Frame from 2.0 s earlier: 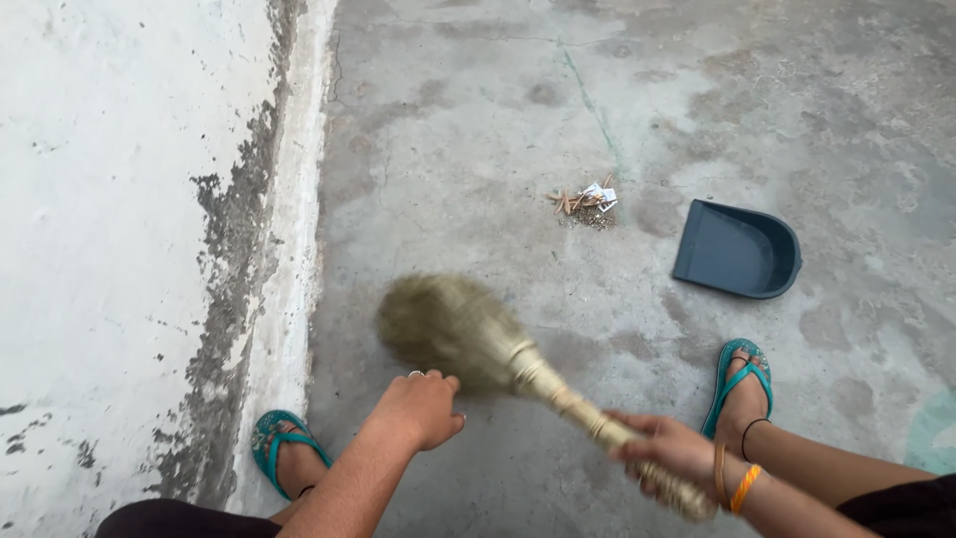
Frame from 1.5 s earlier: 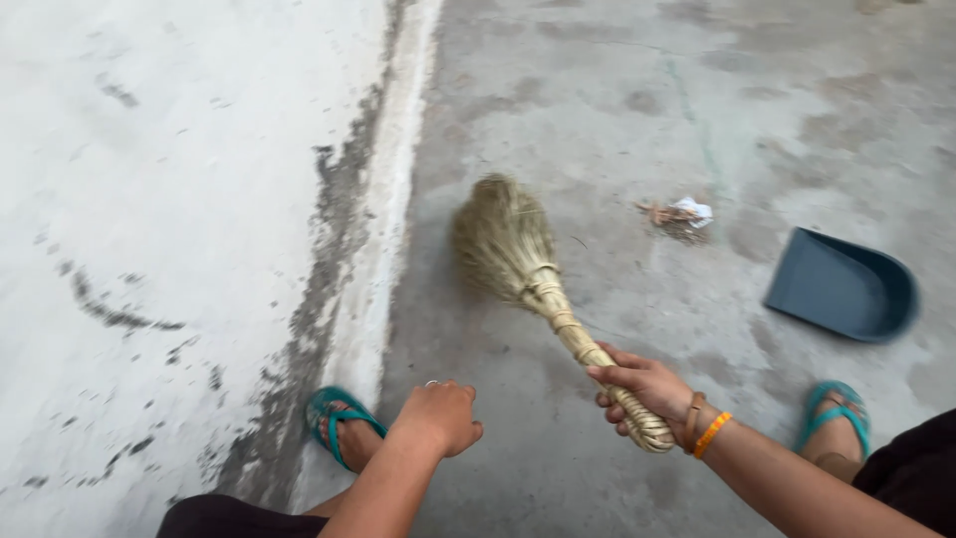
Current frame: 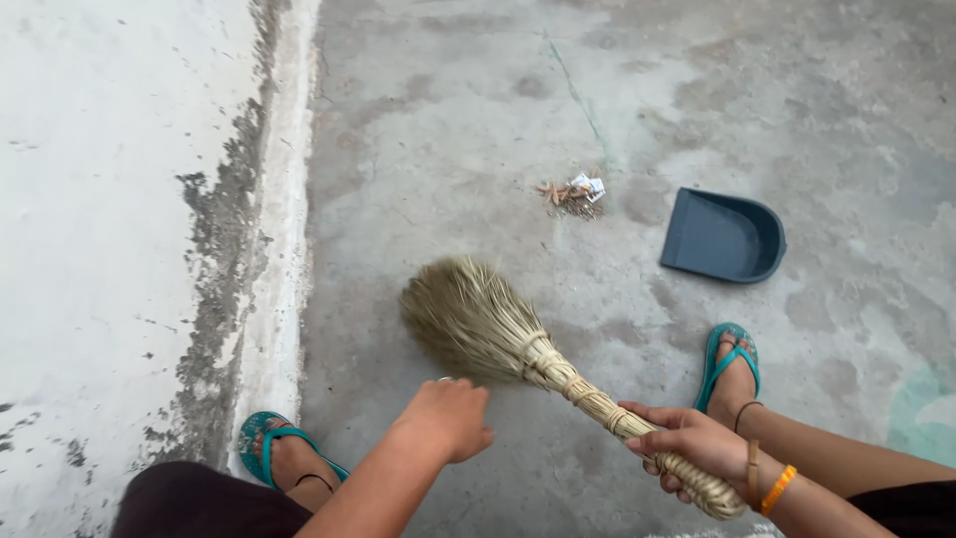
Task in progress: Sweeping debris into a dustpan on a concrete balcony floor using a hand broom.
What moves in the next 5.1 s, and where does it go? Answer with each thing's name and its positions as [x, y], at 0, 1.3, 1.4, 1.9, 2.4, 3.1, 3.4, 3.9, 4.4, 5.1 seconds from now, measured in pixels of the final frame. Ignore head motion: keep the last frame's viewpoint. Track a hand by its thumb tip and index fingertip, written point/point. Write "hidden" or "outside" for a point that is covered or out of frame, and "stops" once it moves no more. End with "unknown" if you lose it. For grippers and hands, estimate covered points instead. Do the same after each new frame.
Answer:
straw hand broom: [535, 356] [515, 292] [516, 318] [393, 291] [407, 288] [460, 271] [372, 248] [466, 242] [540, 329] [568, 323]
left hand: [489, 436]/[473, 408] [435, 433]/[421, 410] [426, 438]/[411, 424] [372, 383]/[363, 370] [400, 373]/[388, 349] [446, 379]/[442, 359] [409, 395]/[408, 385] [422, 390]/[409, 376] [466, 384]/[451, 363] [452, 403]/[444, 369]
right hand: [629, 440]/[615, 406] [620, 387]/[628, 341] [619, 421]/[628, 399] [449, 396]/[449, 354] [439, 368]/[435, 359] [484, 343]/[489, 322] [421, 324]/[425, 290] [482, 306]/[483, 293] [613, 428]/[620, 380] [645, 435]/[639, 376]

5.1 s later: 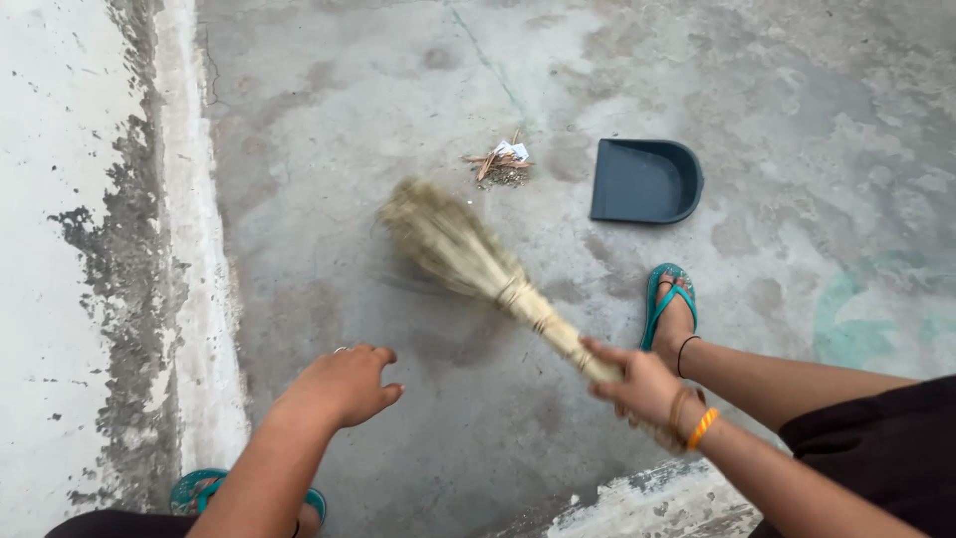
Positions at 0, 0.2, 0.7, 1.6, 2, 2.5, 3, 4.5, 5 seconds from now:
straw hand broom: [511, 291] [511, 341] [512, 310] [512, 399] [568, 300] [563, 368] [483, 369] [438, 329] [413, 310]
left hand: [398, 387]/[389, 355] [398, 395]/[388, 365] [423, 382]/[421, 349] [452, 388]/[443, 366] [416, 393]/[403, 373] [413, 402]/[395, 383] [412, 450]/[398, 428] [438, 434]/[426, 409] [488, 423]/[461, 334]
right hand: [594, 387]/[584, 332] [600, 422]/[583, 370] [596, 412]/[585, 355] [627, 470]/[593, 414] [640, 373]/[634, 344] [691, 436]/[691, 416] [582, 436]/[579, 385] [505, 412]/[508, 352] [487, 371]/[480, 366]

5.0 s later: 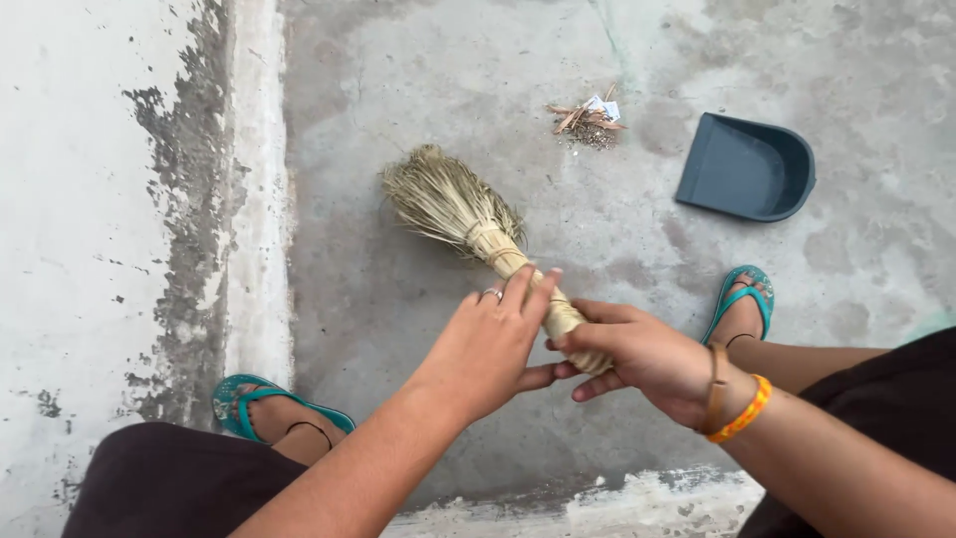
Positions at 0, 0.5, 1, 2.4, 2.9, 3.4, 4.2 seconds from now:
straw hand broom: [487, 242] [480, 261] [478, 256] [482, 262] [483, 263] [484, 249] [490, 246]
left hand: [552, 382]/[535, 278] [517, 353]/[525, 326] [516, 357]/[526, 323] [512, 363]/[524, 330] [511, 365]/[524, 328] [524, 368]/[549, 255] [467, 336]/[435, 297]
right hand: [567, 326]/[550, 318] [516, 369]/[517, 358] [518, 365]/[517, 354] [514, 384]/[521, 357] [511, 384]/[518, 357] [528, 313]/[513, 334] [573, 365]/[570, 305]

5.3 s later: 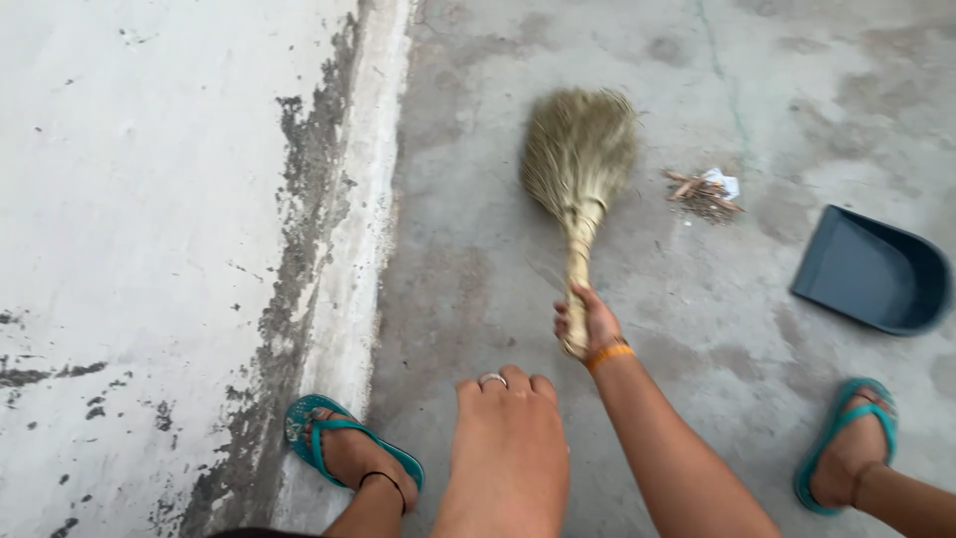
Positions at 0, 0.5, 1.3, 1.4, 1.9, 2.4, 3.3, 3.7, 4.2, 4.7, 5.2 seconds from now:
straw hand broom: [583, 215] [690, 340] [731, 380] [722, 424] [758, 397] [757, 435] [862, 492] [791, 481] [749, 417] [632, 348] [470, 228]
left hand: [548, 448]/[519, 404] [578, 472]/[552, 420] [589, 482]/[567, 424] [595, 482]/[574, 428] [674, 461]/[657, 411] [671, 470]/[647, 426] [699, 510]/[679, 461] [692, 509]/[669, 458] [695, 449]/[671, 391] [585, 460]/[545, 419] [599, 383]/[575, 327]
right hand: [573, 283]/[573, 285] [837, 491]/[811, 425] outside/[842, 493] outside/[841, 528] outside/[849, 485] outside/[870, 523] outside outside outside/[854, 532] [686, 480]/[678, 439] [517, 301]/[510, 288]

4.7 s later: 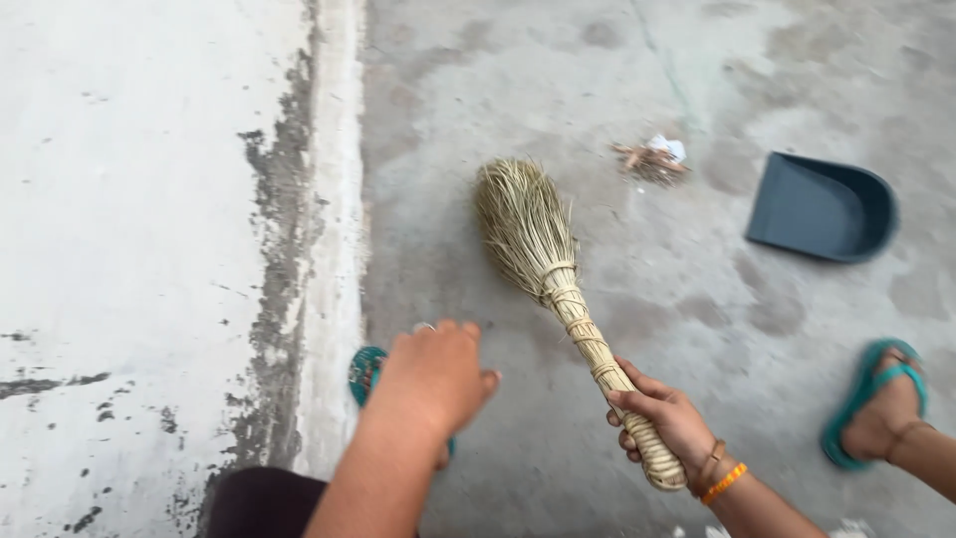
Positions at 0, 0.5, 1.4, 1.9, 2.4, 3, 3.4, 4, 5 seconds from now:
straw hand broom: [557, 285] [407, 206] [622, 314] [647, 278] [676, 367] [693, 305] [719, 312] [766, 387] [657, 310]
left hand: [493, 374]/[461, 348] [503, 310]/[479, 266] [571, 344]/[541, 312] [582, 336]/[551, 301] [571, 357]/[544, 315] [570, 349]/[540, 318] [584, 347]/[548, 323] [636, 347]/[607, 311] [592, 350]/[566, 326]
right hand: [610, 390]/[612, 362] [460, 264]/[456, 255] [772, 400]/[743, 360] [743, 357]/[722, 329] [838, 467]/[810, 433] [866, 441]/[833, 386] [876, 404]/[852, 379] [748, 529]/[779, 497] [675, 404]/[668, 392]

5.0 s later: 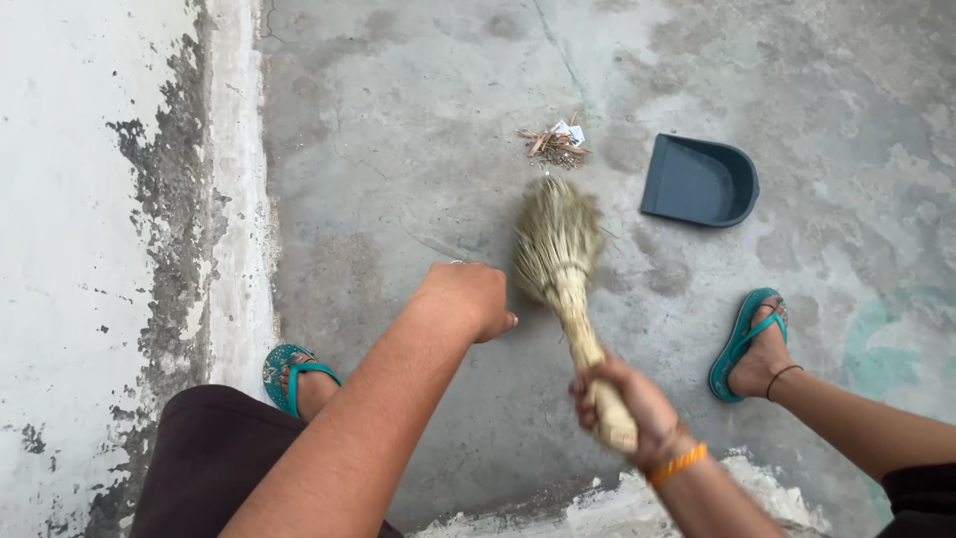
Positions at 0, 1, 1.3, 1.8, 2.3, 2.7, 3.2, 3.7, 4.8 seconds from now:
straw hand broom: [566, 287] [587, 324] [591, 303] [455, 226] [309, 212] [323, 195] [379, 188] [449, 213] [530, 192]
left hand: [509, 325]/[484, 307] [510, 325]/[484, 306] [500, 321]/[470, 307] [461, 312]/[453, 300] [411, 307]/[395, 288] [394, 303]/[377, 271] [463, 267]/[453, 255] [494, 272]/[485, 251] [494, 273]/[485, 239]
right hand: [586, 370]/[580, 362] [646, 420]/[632, 409] [633, 349]/[592, 351] [502, 315]/[491, 299] [331, 269]/[333, 266] [355, 276]/[353, 244] [389, 242]/[392, 238] [406, 284]/[408, 267] [549, 243]/[545, 228]

